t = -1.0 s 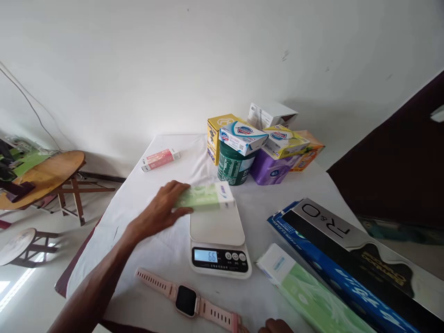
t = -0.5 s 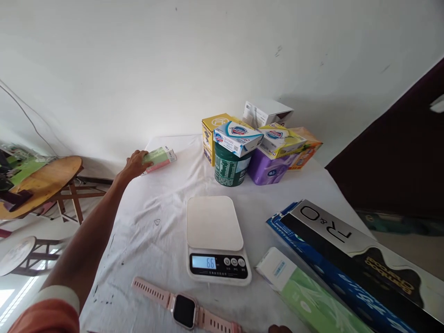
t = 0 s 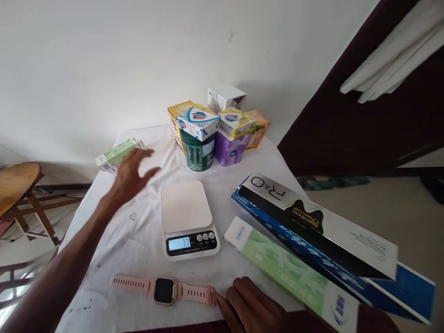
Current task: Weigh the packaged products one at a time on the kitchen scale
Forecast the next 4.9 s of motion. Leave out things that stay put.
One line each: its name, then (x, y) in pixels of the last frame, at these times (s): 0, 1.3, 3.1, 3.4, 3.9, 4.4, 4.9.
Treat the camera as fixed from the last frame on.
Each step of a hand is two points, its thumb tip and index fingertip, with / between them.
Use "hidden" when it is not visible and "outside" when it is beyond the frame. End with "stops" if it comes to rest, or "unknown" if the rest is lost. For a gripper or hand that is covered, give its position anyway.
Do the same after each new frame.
light green toothpaste box: (288, 270) (186, 200) (122, 143) (118, 149) stops
black and silver R&O box: (312, 222) (312, 222) (312, 222) (312, 222) (291, 208) (192, 206) (194, 207)
left hand: (159, 170)/(154, 156) (179, 214)/(179, 191) (123, 154)/(111, 138) (165, 192)/(163, 172) (147, 215)/(149, 204) (143, 217)/(148, 208) (164, 297)/(156, 291)
right hand: (225, 292)/(226, 307) (228, 294)/(231, 313) (227, 244)/(223, 246) (226, 251)/(228, 268) (272, 223)/(290, 199) (173, 220)/(182, 202) (177, 219)/(184, 192)

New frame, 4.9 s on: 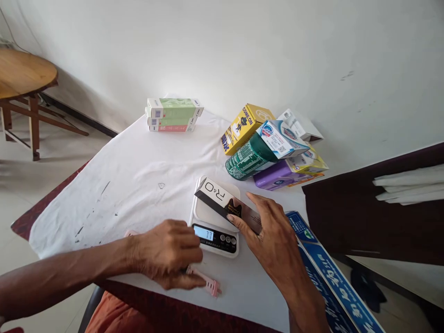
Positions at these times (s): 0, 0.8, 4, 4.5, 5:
black and silver R&O box: (228, 205) (227, 201) (167, 145) stops
blue toothpaste box: (323, 294) hidden (219, 197) (172, 131) (175, 135)
pink smartwatch: (186, 268) (162, 249) hidden hidden (226, 306)
left hand: (207, 279)/(189, 266) (183, 271)/(185, 265) unknown
right hand: (231, 213)/(243, 192) (222, 205)/(223, 198) (220, 203)/(227, 185) (172, 135)/(175, 122) (212, 158)/(220, 141)

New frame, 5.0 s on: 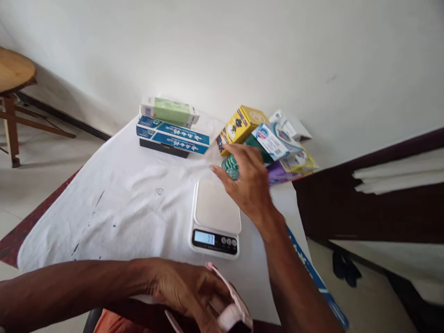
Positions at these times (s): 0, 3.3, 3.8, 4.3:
blue toothpaste box: (314, 276) (163, 119) (173, 121) (173, 121)
right hand: (214, 164)/(220, 146) (167, 124)/(172, 115) (235, 165)/(247, 146) (268, 139)/(285, 134)

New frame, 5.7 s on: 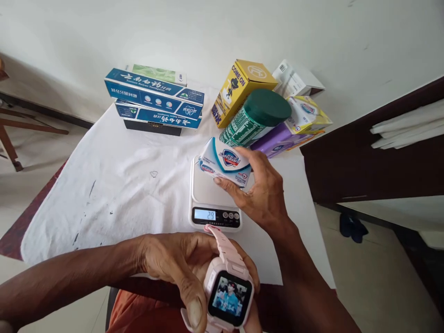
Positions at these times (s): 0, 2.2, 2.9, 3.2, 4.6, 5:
white and blue soap box: (226, 163) (152, 74) stops
dark green jar: (255, 118) (255, 118) (249, 118) (249, 119) (248, 153) (208, 117)
pink smartwatch: (229, 296) hidden hidden hidden (227, 297) (233, 283)
right hand: (217, 176)/(230, 150) (239, 74)/(275, 61) (240, 89)/(278, 72) (240, 124)/(273, 96) (228, 174)/(272, 119) (183, 146)/(226, 66)

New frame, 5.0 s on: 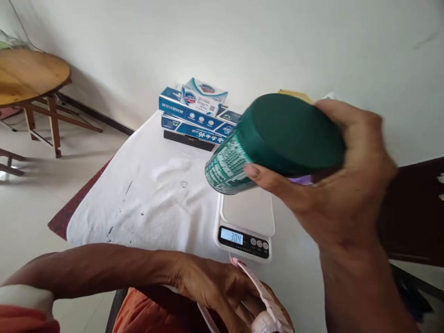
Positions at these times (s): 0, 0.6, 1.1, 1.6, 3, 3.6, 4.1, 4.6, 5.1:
dark green jar: (274, 145) (170, 132) (209, 146) stops
yellow and white soap box: (362, 148) (362, 148) (362, 148) (371, 147) (263, 205) (278, 211) (257, 161) (181, 107) (195, 104)
pink smartwatch: (269, 320) (281, 331) outside (265, 311) (249, 291) stops
right hand: (243, 168)/(303, 103) (151, 139)/(187, 96) (272, 149)/(316, 116) (336, 155)/(395, 150) (266, 222)/(285, 192) (336, 204)/(303, 202) (330, 206)/(296, 203) (329, 206)/(298, 206) (338, 206)/(312, 213)

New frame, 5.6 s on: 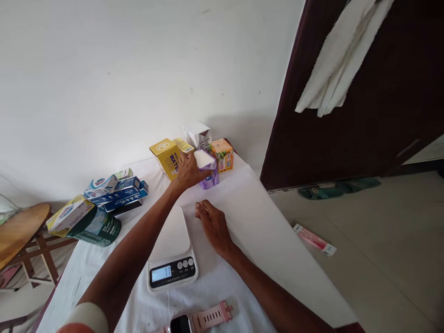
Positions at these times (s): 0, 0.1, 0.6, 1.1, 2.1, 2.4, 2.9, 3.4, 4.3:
purple tissue pack: (207, 168) (207, 169) (173, 181) (155, 221) (76, 261) (78, 259) (74, 257) stops
left hand: (213, 174)/(196, 155) (212, 177)/(195, 156) (177, 198)/(158, 166) (159, 239)/(141, 197) (95, 263)/(61, 237) (92, 256)/(60, 243) (93, 259)/(51, 248) (145, 254)/(139, 240) (175, 163)/(154, 148)
right hand: (198, 202)/(198, 216) (198, 203)/(198, 216) (197, 203)/(197, 217) (195, 204)/(195, 215) (192, 207)/(193, 215) (192, 207)/(194, 216) (193, 206)/(194, 217) (194, 205)/(195, 216) (222, 187)/(214, 197)

